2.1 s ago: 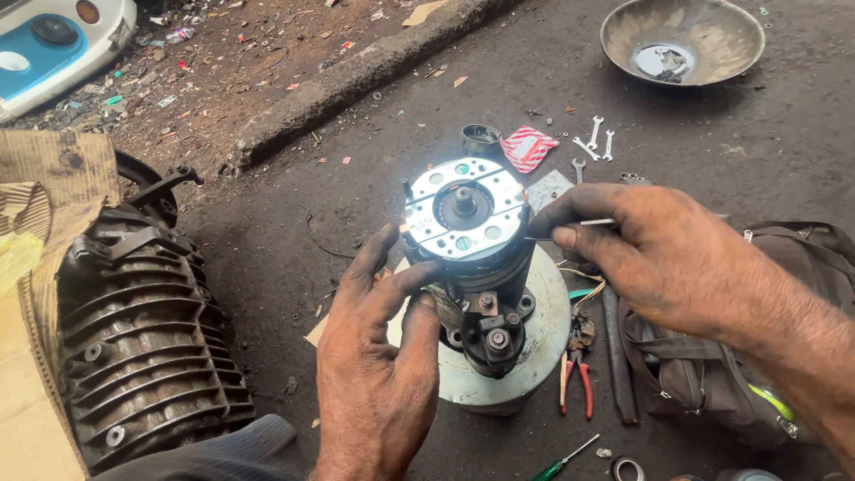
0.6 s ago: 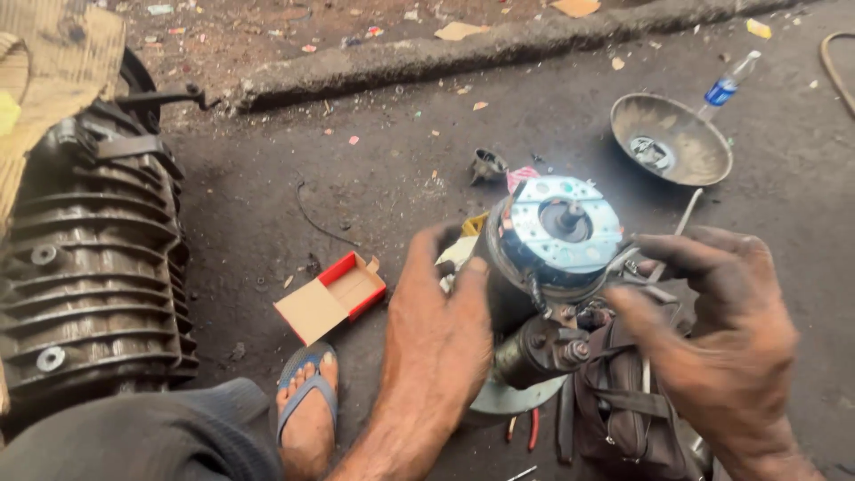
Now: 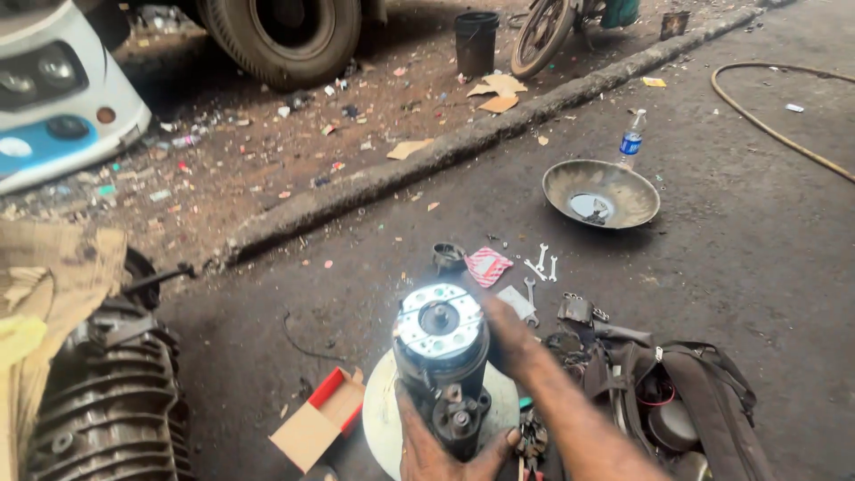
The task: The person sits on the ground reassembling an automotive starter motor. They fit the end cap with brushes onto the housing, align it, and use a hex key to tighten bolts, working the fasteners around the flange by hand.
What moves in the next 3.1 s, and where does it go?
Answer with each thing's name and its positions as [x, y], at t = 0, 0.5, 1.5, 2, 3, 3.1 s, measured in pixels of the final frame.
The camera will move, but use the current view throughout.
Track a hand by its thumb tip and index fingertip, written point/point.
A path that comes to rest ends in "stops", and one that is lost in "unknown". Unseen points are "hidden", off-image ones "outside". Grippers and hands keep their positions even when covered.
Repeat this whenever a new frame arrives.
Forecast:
left hand: [506, 440]/[390, 387] [437, 414]/[398, 329] [329, 308]/[375, 310] [366, 258]/[411, 281] [348, 285]/[369, 298] [347, 295]/[362, 302]
right hand: [469, 292]/[451, 301] [500, 276]/[448, 300] [496, 317]/[466, 336] [514, 326]/[477, 343] [505, 341]/[481, 350] [511, 344]/[486, 352]

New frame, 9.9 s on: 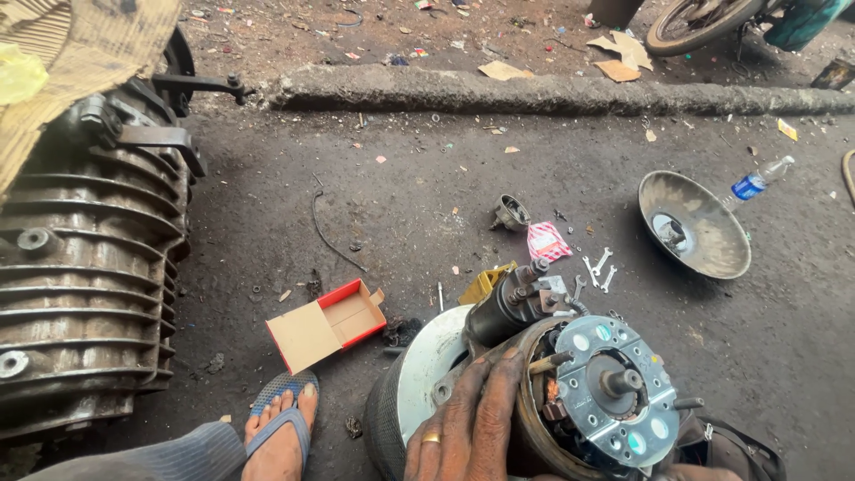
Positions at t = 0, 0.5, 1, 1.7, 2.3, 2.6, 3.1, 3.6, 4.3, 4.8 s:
black starter motor with silver brush plate: [561, 387] [564, 390] [564, 385] [603, 427] [571, 414] [586, 409] [555, 403] [565, 404] [579, 407] [550, 394]
thin bent metal hex key: hidden hidden [662, 462] [756, 408] [707, 419] [693, 427] [633, 398] hidden hidden hidden
left hand: [556, 450]/[503, 357] [517, 414]/[500, 360] [554, 447]/[499, 357] [581, 476]/[538, 338] [564, 445]/[506, 328] [571, 439]/[517, 316] outside/[512, 283] [509, 441]/[537, 249] outside/[496, 311] [570, 480]/[460, 292]

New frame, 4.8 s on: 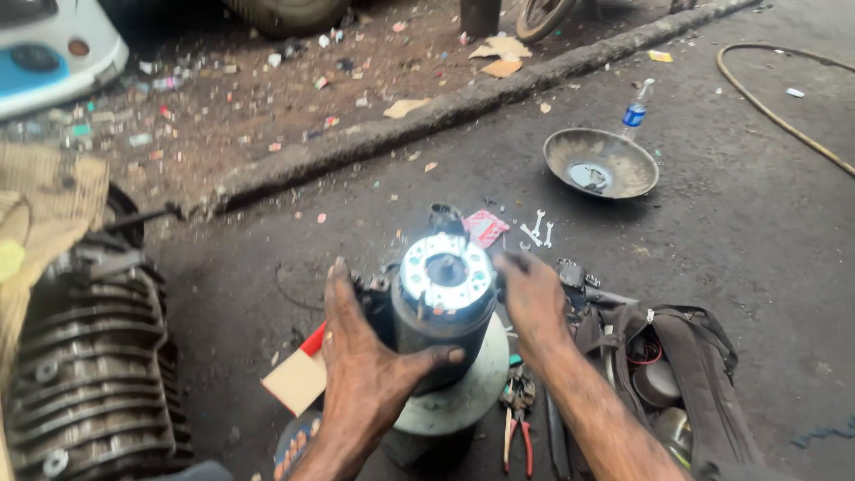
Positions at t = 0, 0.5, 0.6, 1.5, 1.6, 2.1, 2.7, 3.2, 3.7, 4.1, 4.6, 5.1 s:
black starter motor with silver brush plate: [441, 310] [470, 323] [475, 322] [471, 322] [470, 324] [469, 322] [465, 318] [464, 318] [469, 320] [469, 321] [467, 321] [462, 324]
thin bent metal hex key: hidden hidden [499, 362] [491, 361] [490, 360] [488, 347] [486, 355] [486, 353] [481, 355] [497, 350] [499, 351] [486, 355]
left hand: [459, 357]/[331, 266] [465, 368]/[424, 254] [463, 343]/[434, 258] [463, 342]/[448, 269] [464, 341]/[448, 269] [465, 339]/[459, 277] [461, 338]/[454, 275] [460, 337]/[453, 274] [461, 341]/[454, 279] [471, 343]/[458, 279] [469, 353]/[462, 287] [463, 346]/[451, 290]
right hand: [500, 258]/[489, 257] [531, 365]/[523, 362] [519, 377]/[507, 372] [516, 364]/[503, 386] [510, 362]/[498, 381] [501, 343]/[503, 350] [498, 366]/[482, 387] [477, 366]/[476, 378] [467, 367]/[466, 379] [522, 347]/[498, 381] [527, 354]/[514, 390] [504, 370]/[493, 386]

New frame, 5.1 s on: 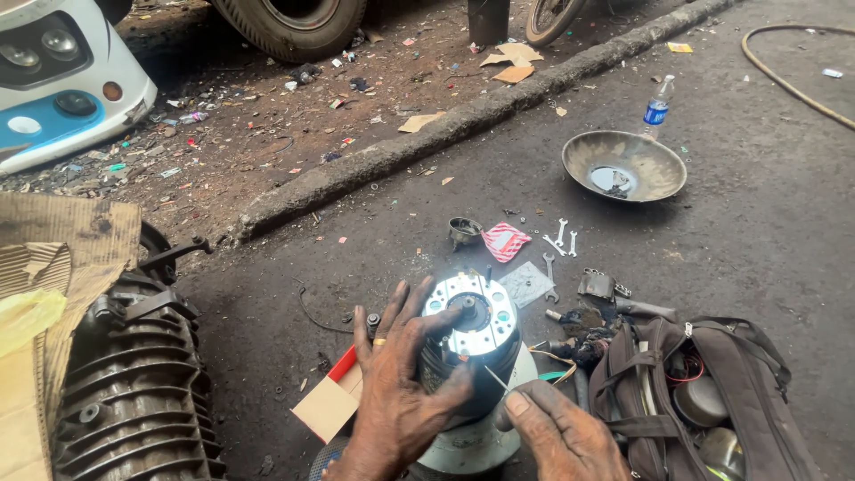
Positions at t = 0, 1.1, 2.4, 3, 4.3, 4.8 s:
black starter motor with silver brush plate: [469, 350] [464, 347] [450, 350] [442, 344] [433, 328] [443, 340]
thin bent metal hex key: [498, 379] [561, 281] hidden [509, 286] [505, 291] [521, 318]
left hand: [471, 373]/[456, 314] [488, 385]/[420, 297] [399, 267]/[424, 268] [381, 307]/[392, 289] [365, 298]/[397, 288] [384, 271]/[406, 273]
right hand: [518, 397]/[508, 412] [551, 290]/[543, 298] [520, 297]/[504, 294] [512, 297]/[494, 294] [506, 301]/[498, 312] [510, 326]/[509, 339]

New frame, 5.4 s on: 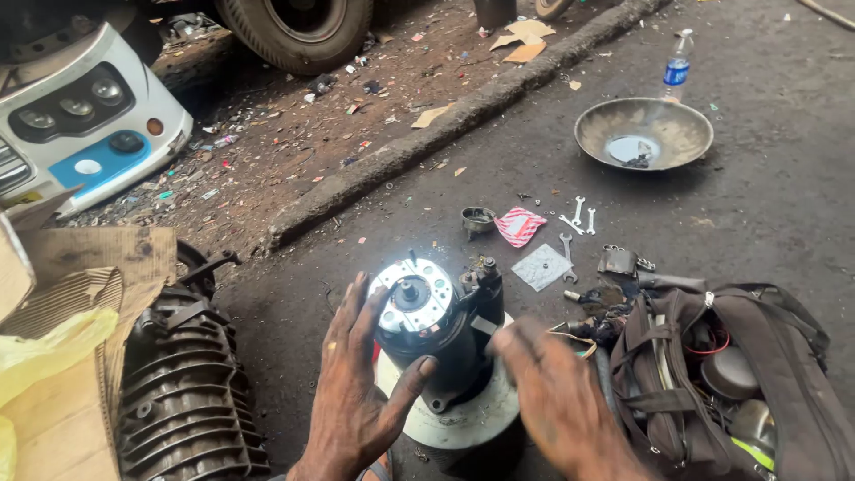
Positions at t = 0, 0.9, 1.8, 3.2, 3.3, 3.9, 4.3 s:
thin bent metal hex key: hidden hidden [476, 354] [476, 348] [477, 347] [473, 343] [491, 335]
left hand: [429, 363]/[378, 286] [442, 354]/[404, 300] stops
right hand: [503, 326]/[511, 350] [450, 360]/[472, 354] [488, 362]/[476, 352] [492, 351]/[470, 320] [493, 349]/[474, 320] [481, 347]/[477, 325] [495, 334]/[496, 326]

